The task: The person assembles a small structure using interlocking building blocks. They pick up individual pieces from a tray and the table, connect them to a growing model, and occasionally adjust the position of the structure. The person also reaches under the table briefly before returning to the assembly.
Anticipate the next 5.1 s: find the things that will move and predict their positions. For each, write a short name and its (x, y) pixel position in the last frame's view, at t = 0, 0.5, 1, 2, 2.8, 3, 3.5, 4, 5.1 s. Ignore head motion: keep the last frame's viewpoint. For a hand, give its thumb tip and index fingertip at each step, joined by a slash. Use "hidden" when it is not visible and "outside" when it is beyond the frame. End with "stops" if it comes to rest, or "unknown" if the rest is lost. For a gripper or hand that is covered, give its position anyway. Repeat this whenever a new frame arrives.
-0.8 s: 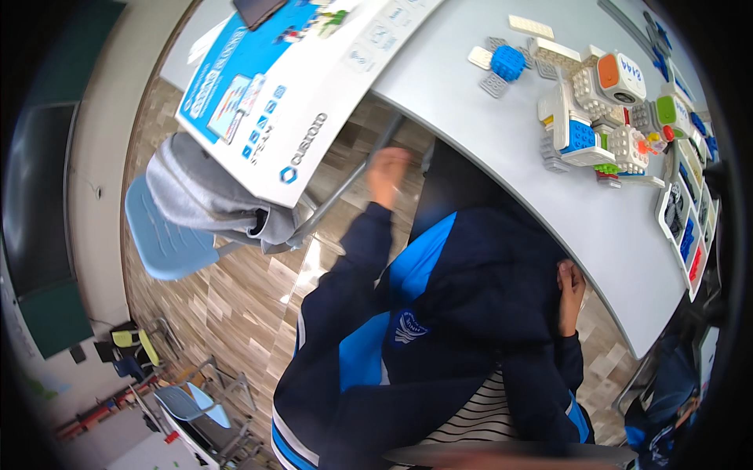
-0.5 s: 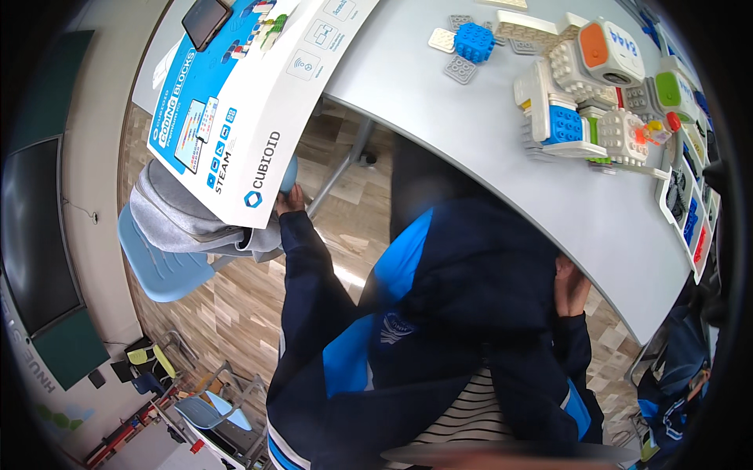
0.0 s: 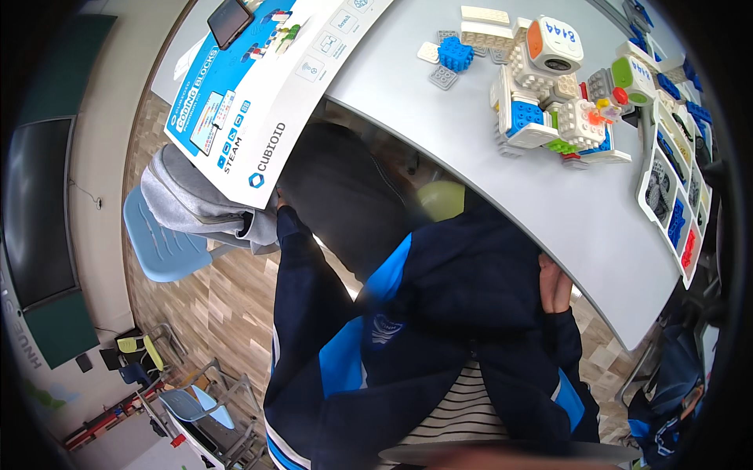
left hand: (276, 186)/(293, 187) (277, 183)/(296, 186) (272, 186)/(292, 186) (275, 186)/(299, 185) (299, 190)/(318, 190) (323, 195)/(339, 197) (336, 200)/(350, 206) (341, 195)/(352, 203) (344, 190)/(353, 199)

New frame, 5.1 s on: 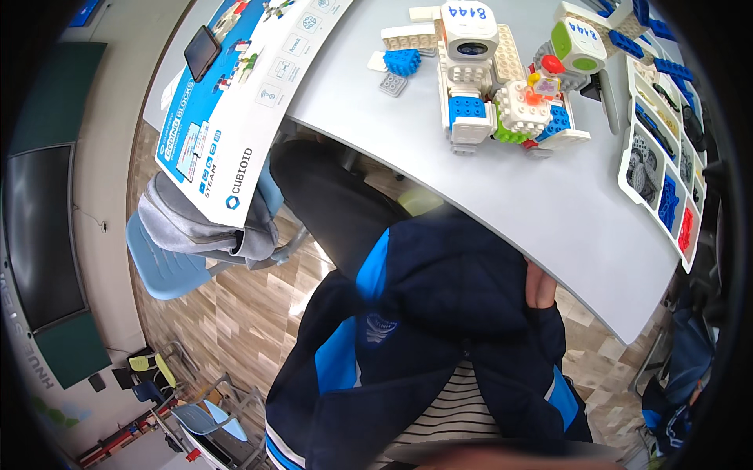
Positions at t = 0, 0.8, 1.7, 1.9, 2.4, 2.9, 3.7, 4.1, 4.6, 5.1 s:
small gray building piece: hidden hidden hidden hidden hidden hidden hidden hidden (368, 202) (516, 156)
left hand: (336, 201)/(345, 209) (332, 205)/(341, 214) (342, 214)/(350, 222) (344, 216)/(351, 224) (354, 219)/(359, 226) (373, 235)/(375, 242) (403, 220)/(396, 211) (398, 218)/(396, 218) (385, 203)/(388, 197) (533, 255)/(546, 243)

